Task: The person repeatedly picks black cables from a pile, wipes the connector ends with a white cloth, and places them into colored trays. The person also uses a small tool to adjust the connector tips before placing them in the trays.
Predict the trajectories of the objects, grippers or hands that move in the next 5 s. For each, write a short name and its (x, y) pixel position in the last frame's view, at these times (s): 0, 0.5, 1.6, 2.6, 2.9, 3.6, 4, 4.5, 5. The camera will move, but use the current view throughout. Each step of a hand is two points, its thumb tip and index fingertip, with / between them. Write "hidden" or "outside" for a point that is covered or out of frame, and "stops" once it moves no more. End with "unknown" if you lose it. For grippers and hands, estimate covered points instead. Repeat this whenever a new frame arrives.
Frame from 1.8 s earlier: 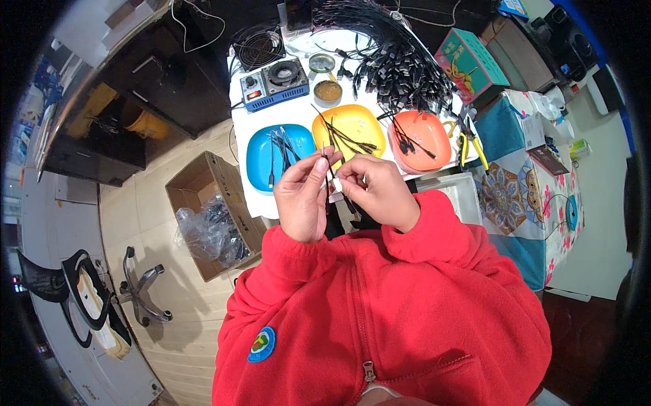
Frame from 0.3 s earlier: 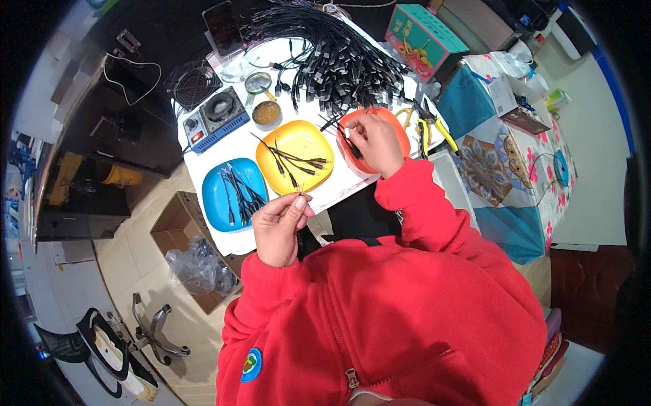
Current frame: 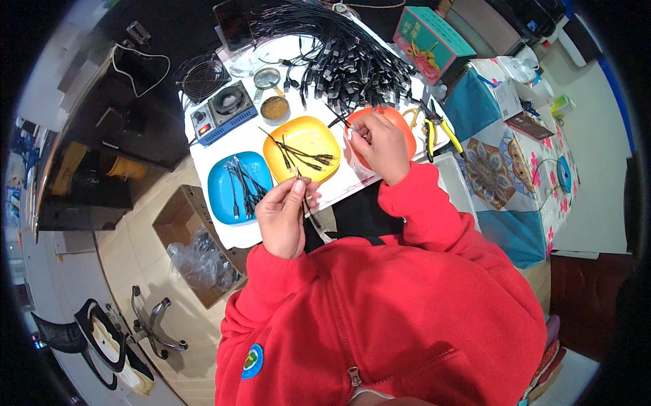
bunch of short black cables: (305, 201) (313, 209) (336, 255) (346, 255) (339, 242) (303, 216) (301, 179) (302, 273) (332, 246)
long black USB cable: hidden hidden hidden hidden hidden (361, 28) (315, 164) (333, 207) hidden
left hand: (299, 183)/(306, 178) (307, 188)/(314, 178) (330, 248)/(334, 238) (343, 259)/(353, 254) (336, 245)/(344, 238) (302, 215)/(312, 215) (287, 139)/(301, 132) (301, 276)/(313, 269) (330, 250)/(337, 235)
right hand: (355, 133)/(358, 129) (337, 218)/(343, 203) (352, 265)/(356, 258) (357, 246)/(349, 239) (342, 231)/(323, 223) (366, 44)/(371, 52) (330, 212)/(336, 207) (345, 207)/(330, 196) (355, 239)/(349, 230)

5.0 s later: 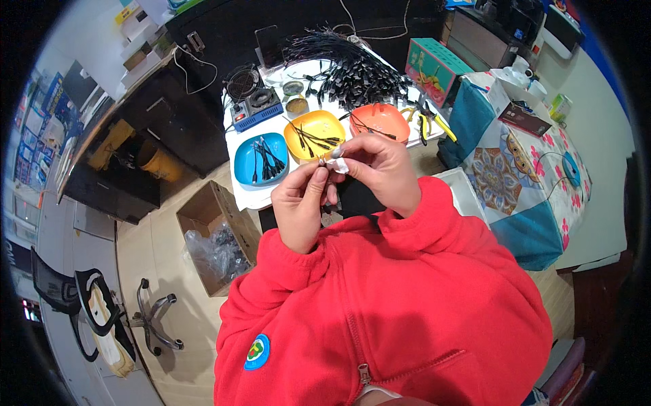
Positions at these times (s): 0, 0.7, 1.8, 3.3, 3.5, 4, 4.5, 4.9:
bunch of short black cables: (323, 170) (332, 178) (342, 199) (333, 208) (338, 207) (343, 212) (344, 203) (340, 203)
left hand: (321, 172)/(328, 163) (331, 180)/(340, 174) (339, 202)/(350, 199) (331, 210)/(338, 212) (335, 211)/(341, 215) (339, 215)/(347, 219) (340, 209)/(342, 202) (336, 210)/(339, 203)
right hand: (342, 162)/(338, 156) (344, 171)/(340, 165) (345, 182)/(335, 181) (364, 185)/(362, 177) (355, 206)/(349, 191) (361, 217)/(356, 197) (360, 199)/(361, 191) (362, 199)/(360, 187)

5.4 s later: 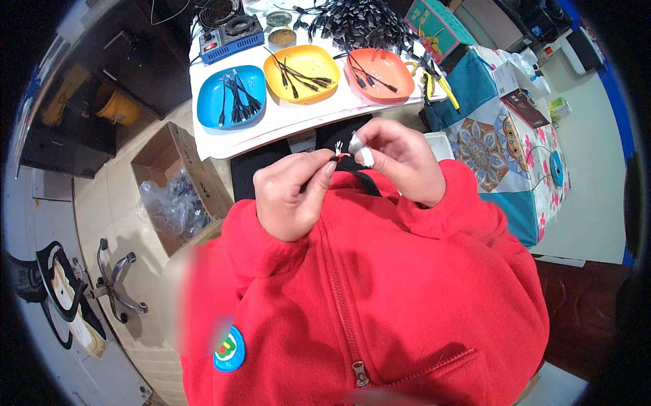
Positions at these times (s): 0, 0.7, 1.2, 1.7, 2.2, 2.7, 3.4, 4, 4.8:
bunch of short black cables: (335, 159) (323, 172) (314, 167) (325, 186) (335, 187) (331, 178) (339, 197) (331, 178) (320, 132)
left hand: (326, 164)/(329, 157) (317, 177)/(328, 172) (305, 171)/(319, 167) (317, 188)/(330, 182) (329, 188)/(341, 181) (327, 181)/(336, 173) (337, 200)/(344, 196) (330, 183)/(335, 177) (312, 125)/(330, 128)
right hand: (356, 155)/(353, 144) (346, 173)/(341, 154) (346, 157)/(338, 128) (347, 157)/(336, 157) (353, 184)/(355, 169) (359, 181)/(359, 164) (366, 192)/(360, 180) (358, 174)/(352, 164) (344, 125)/(343, 108)

